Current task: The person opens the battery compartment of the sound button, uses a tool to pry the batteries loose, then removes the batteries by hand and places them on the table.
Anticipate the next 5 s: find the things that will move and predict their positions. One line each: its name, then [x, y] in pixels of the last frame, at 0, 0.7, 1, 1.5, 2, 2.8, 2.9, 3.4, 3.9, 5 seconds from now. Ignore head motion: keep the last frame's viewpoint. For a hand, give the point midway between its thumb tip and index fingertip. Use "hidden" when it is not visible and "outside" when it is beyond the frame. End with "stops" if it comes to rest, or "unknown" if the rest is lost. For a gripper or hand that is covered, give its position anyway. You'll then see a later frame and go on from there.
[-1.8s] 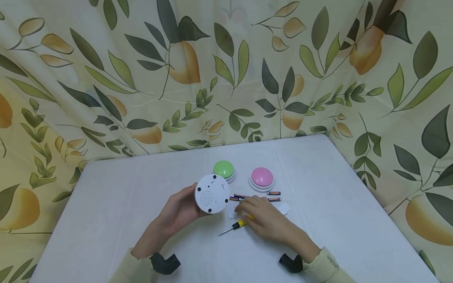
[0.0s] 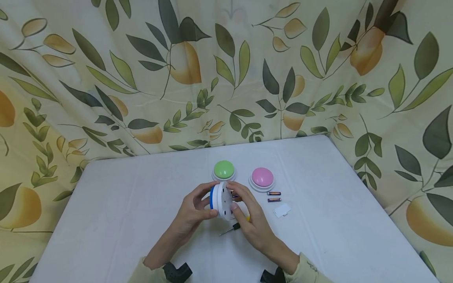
blue and white sound button: [221, 200] [222, 206] [222, 204] [215, 201] [201, 197] [163, 181] [161, 180] [154, 178] [152, 178] [150, 177]
white battery cover: [227, 195] [230, 200] [230, 197] [225, 197] [210, 195] [195, 199] [193, 202] [175, 210] [166, 214] [170, 216]
red battery: hidden hidden hidden hidden [206, 188] [166, 169] [164, 169] [157, 167] [155, 166] [153, 167]
left hand: [229, 195] [230, 199] [230, 197] [222, 194] [205, 190] [166, 172] [164, 172] [156, 170] [153, 170] [152, 170]
right hand: [237, 194] [238, 196] [240, 196] [239, 196] [223, 193] [201, 199] [199, 202] [188, 210] [179, 213] [183, 217]

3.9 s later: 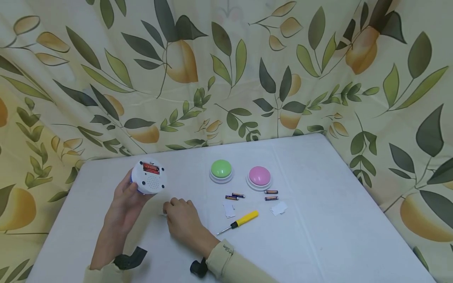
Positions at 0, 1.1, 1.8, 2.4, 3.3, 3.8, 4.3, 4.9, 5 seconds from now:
blue and white sound button: [149, 178] [147, 177] [154, 181] [178, 190] [198, 190] [197, 184] [202, 186] [208, 189] [210, 191]
yellow-handled screwdriver: [240, 222] [240, 222] [240, 222] [232, 229] [234, 222] [239, 200] [241, 195] [232, 196] [232, 196]
red battery: [151, 166] [150, 167] [161, 173] [186, 185] [207, 186] [205, 180] [209, 181] [214, 184] [215, 185]
left hand: [150, 169] [148, 170] [152, 172] [179, 176] [203, 176] [200, 173] [204, 176] [209, 179] [211, 180]
right hand: [176, 212] [180, 217] [212, 217] [238, 224] [244, 220] [250, 202] stops

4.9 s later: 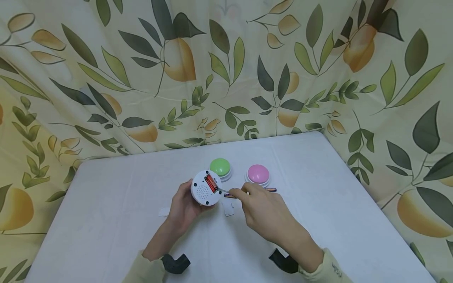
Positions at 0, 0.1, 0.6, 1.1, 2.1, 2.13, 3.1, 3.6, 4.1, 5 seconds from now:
blue and white sound button: [207, 188] [208, 189] [208, 190] [203, 186] [201, 184] [202, 184] [210, 192] [214, 200] stops
yellow-handled screwdriver: [230, 193] [230, 193] [232, 191] [232, 189] [231, 191] [231, 191] [236, 186] [238, 180] [236, 185] [237, 186]
red battery: [212, 182] [214, 184] [214, 183] [208, 179] [207, 177] [207, 177] [217, 187] [221, 196] stops
left hand: [208, 178] [210, 178] [210, 179] [203, 175] [202, 175] [202, 176] [212, 181] [218, 188] stops
right hand: [245, 198] [247, 198] [249, 196] [245, 195] [242, 196] [242, 196] [250, 187] [254, 179] [248, 184] [243, 188]

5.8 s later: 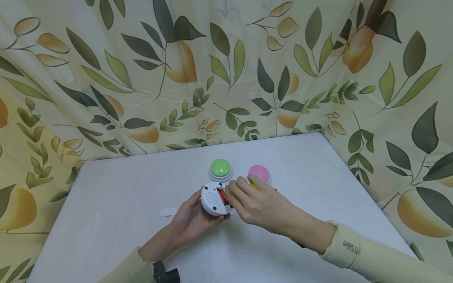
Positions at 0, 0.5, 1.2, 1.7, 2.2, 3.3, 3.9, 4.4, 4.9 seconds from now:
blue and white sound button: [217, 199] [222, 205] [228, 214] [232, 220] [232, 220] [222, 203] [225, 209] [227, 217] [228, 223]
yellow-handled screwdriver: [249, 186] [237, 182] [237, 184] [240, 185] [239, 184] [231, 179] [235, 179] [238, 183] [241, 186]
red battery: [225, 196] [231, 203] [237, 212] [242, 221] [242, 220] [231, 202] [234, 210] [236, 220] [238, 226]
left hand: [221, 187] [225, 190] [232, 196] [235, 199] [235, 199] [227, 190] [228, 191] [232, 197] [236, 203]
right hand: [243, 190] [248, 185] [247, 180] [247, 181] [248, 180] [246, 173] [248, 174] [246, 180] [249, 183]

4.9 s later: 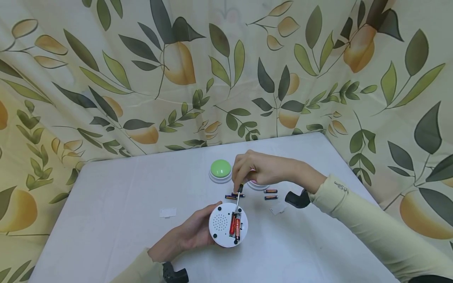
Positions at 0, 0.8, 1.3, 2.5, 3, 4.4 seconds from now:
blue and white sound button: [228, 225] [218, 216] [212, 213] [203, 206] [202, 205] [206, 199]
yellow-handled screwdriver: [241, 188] [240, 183] [237, 194] [246, 220] [246, 224] [244, 228]
red battery: [238, 228] [228, 218] [221, 213] [213, 205] [212, 204] [215, 198]
left hand: [237, 205] [225, 196] [218, 193] [208, 189] [207, 188] [209, 184]
right hand: [249, 185] [245, 184] [241, 192] [251, 220] [251, 226] [245, 219]

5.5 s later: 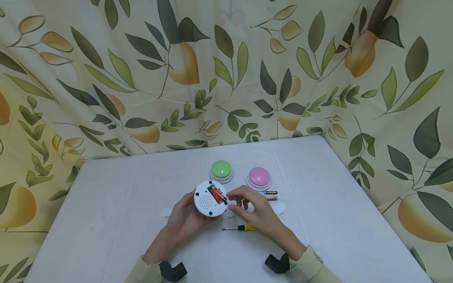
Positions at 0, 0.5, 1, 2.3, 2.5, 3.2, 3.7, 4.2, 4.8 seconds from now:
blue and white sound button: [211, 199] [211, 199] [213, 198] [196, 194] [193, 194] [174, 190] [159, 186] [154, 185] [153, 185]
red battery: [219, 195] [220, 194] [220, 192] [207, 185] [204, 183] [192, 175] [183, 182] [177, 195] [176, 198]
left hand: [211, 186] [212, 187] [212, 188] [196, 186] [192, 186] [173, 183] [157, 179] [152, 178] [151, 178]
right hand: [235, 202] [231, 198] [231, 197] [221, 183] [218, 181] [206, 174] [196, 183] [189, 197] [188, 199]

